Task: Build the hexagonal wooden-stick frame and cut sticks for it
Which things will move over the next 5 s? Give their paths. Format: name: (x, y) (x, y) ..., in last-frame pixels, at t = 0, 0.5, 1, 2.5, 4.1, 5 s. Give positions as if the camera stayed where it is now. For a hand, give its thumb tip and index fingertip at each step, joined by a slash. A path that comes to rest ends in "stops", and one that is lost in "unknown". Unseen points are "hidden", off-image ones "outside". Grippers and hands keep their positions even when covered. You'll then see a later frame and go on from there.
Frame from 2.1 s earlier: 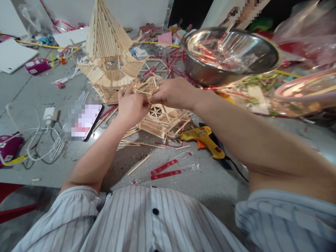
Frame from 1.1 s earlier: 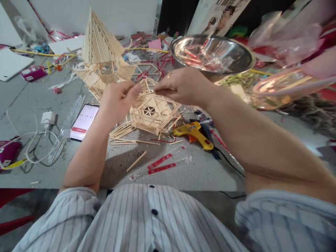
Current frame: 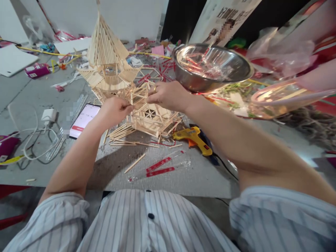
short wooden stick: (141, 102) (143, 105) (143, 106) (146, 105) (145, 98) (159, 139)
left hand: (134, 107)/(128, 117) (140, 111)/(136, 115) (140, 111)/(133, 117) (139, 110)/(131, 116) (144, 103)/(141, 110) (155, 142)/(153, 144)
right hand: (151, 100)/(148, 106) (151, 101)/(148, 105) (148, 102)/(147, 104) (155, 101)/(150, 102) (152, 97)/(150, 103) (160, 141)/(157, 140)

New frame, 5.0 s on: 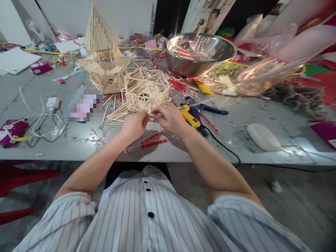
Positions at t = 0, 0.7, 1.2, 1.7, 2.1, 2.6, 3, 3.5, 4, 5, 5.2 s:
yellow glue gun: (188, 115) (188, 115) (183, 112) (244, 102) (232, 103) (225, 108) stops
blue cutting pliers: (200, 112) (200, 112) (200, 112) (200, 112) (200, 112) (200, 112) (200, 112) (196, 110) (225, 67) (190, 85) (182, 89)
short wooden stick: (151, 115) (146, 113) (146, 115) (148, 114) (149, 114) (149, 113) (149, 112) (149, 112) (149, 107) (157, 113) (146, 104)
red and clear wrapper: (152, 137) (152, 137) (152, 137) (152, 137) (152, 137) (152, 137) (152, 137) (152, 137) (152, 137) (152, 137) (169, 151)
red and clear wrapper: (154, 143) (154, 143) (154, 143) (154, 143) (154, 143) (154, 143) (154, 143) (154, 143) (154, 143) (154, 143) (172, 157)
red and clear wrapper: (208, 122) (208, 122) (208, 122) (208, 122) (208, 122) (208, 122) (212, 116) (181, 153) stops
left hand: (147, 117)/(146, 121) (142, 112)/(141, 117) (143, 112)/(142, 118) (145, 114)/(143, 118) (145, 114)/(143, 119) (145, 115)/(144, 119) (145, 114)/(143, 118) (145, 113)/(144, 117) (144, 110)/(144, 116) (153, 116)/(150, 121) (143, 108)/(142, 114)
right hand: (150, 115)/(149, 116) (200, 100)/(199, 102) (190, 118)/(188, 113) (247, 110)/(251, 108) (234, 109)/(234, 110) (204, 110)/(206, 111) (206, 101)/(203, 106) (192, 117)/(199, 118) (213, 92)/(219, 97) (169, 111)/(163, 103) (169, 112)/(171, 98)

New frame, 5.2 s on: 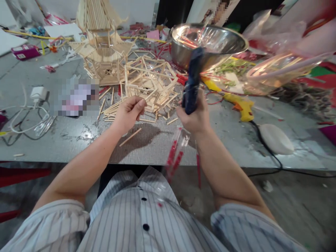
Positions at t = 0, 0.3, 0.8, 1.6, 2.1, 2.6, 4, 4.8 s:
hexagonal wooden-stick frame: (150, 84) (150, 84) (150, 84) (150, 84) (148, 84) (153, 70) (156, 72) (156, 72)
blue cutting pliers: (193, 80) (163, 103) (158, 107) (161, 104) (159, 100) (160, 79) (155, 106) (155, 107)
short wooden stick: (150, 97) (149, 97) (153, 99) (148, 95) (120, 75) (130, 80) (149, 97) (149, 98)
red and clear wrapper: (178, 161) (185, 170) stops
left hand: (147, 102)/(145, 109) (147, 102)/(144, 109) (150, 103)/(147, 110) (146, 99)/(143, 108) (120, 81)/(122, 93) (129, 85)/(130, 96) (147, 101)/(140, 111) (149, 102)/(142, 112)
right hand: (174, 108)/(177, 92) (165, 119)/(166, 98) (161, 122)/(162, 103) (164, 120)/(164, 101) (160, 121)/(156, 115) (154, 98)/(156, 95) (160, 122)/(161, 104) (161, 122)/(160, 109)

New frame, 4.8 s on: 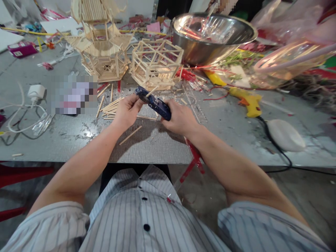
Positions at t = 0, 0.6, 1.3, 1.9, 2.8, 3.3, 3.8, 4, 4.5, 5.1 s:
blue cutting pliers: (156, 104) (155, 103) (156, 103) (155, 101) (157, 98) (165, 100) (168, 100) (167, 99) (165, 96) (165, 96)
short wooden stick: (150, 94) (149, 93) (149, 93) (147, 92) (143, 98) (139, 97) (156, 115) (156, 116) (152, 113) hidden
left hand: (149, 98)/(142, 108) (149, 98)/(139, 105) (150, 98)/(138, 107) (147, 97)/(143, 104) (142, 99)/(141, 105) (141, 100)/(140, 99) (151, 115)/(153, 117) (154, 119)/(155, 120) (153, 114)/(152, 115) (143, 130)/(145, 125)
right hand: (162, 119)/(161, 106) (161, 118)/(160, 103) (161, 119)/(160, 108) (161, 117)/(160, 104) (159, 110)/(165, 102) (163, 110)/(174, 94) (164, 108)/(172, 93) (166, 104)/(168, 94) (161, 109)/(158, 104) (155, 117)/(152, 111)

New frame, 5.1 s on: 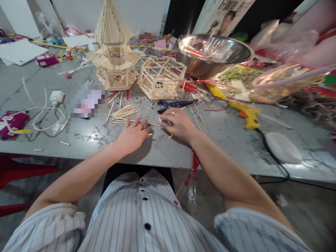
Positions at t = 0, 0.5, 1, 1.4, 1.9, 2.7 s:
left hand: (148, 134)/(150, 130) (139, 123)/(141, 120) (153, 116)/(151, 120) (154, 122)/(155, 118) (153, 117)/(153, 118) (154, 120)/(154, 122)
right hand: (159, 123)/(157, 118) (159, 124)/(156, 120) (159, 123)/(156, 119) (158, 120)/(157, 117) (161, 118)/(163, 121) (186, 130)/(188, 132)

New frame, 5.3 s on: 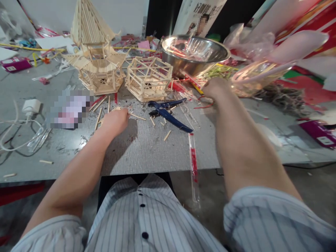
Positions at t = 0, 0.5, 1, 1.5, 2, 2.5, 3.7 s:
short wooden stick: hidden (133, 109) (143, 122) (147, 121) (146, 120) (149, 143) (149, 129)
red and clear wrapper: (194, 85) (160, 88) (156, 114) (159, 113) (154, 114) (165, 134) (170, 166)
pair of wooden chopsticks: (193, 83) (161, 89) (157, 114) (164, 108) (168, 103) (207, 104) (165, 118)
left hand: (127, 115)/(125, 117) (142, 112)/(140, 112) (150, 126)/(141, 131) (152, 123)/(141, 133) (152, 122)/(140, 131) (158, 155)/(143, 155) (152, 126)/(154, 132)
right hand: (203, 91)/(205, 89) (148, 110)/(152, 113) (166, 101)/(158, 108) (172, 94)/(164, 106) (163, 104)/(157, 111) (230, 84)/(226, 90) (176, 92)/(173, 99)

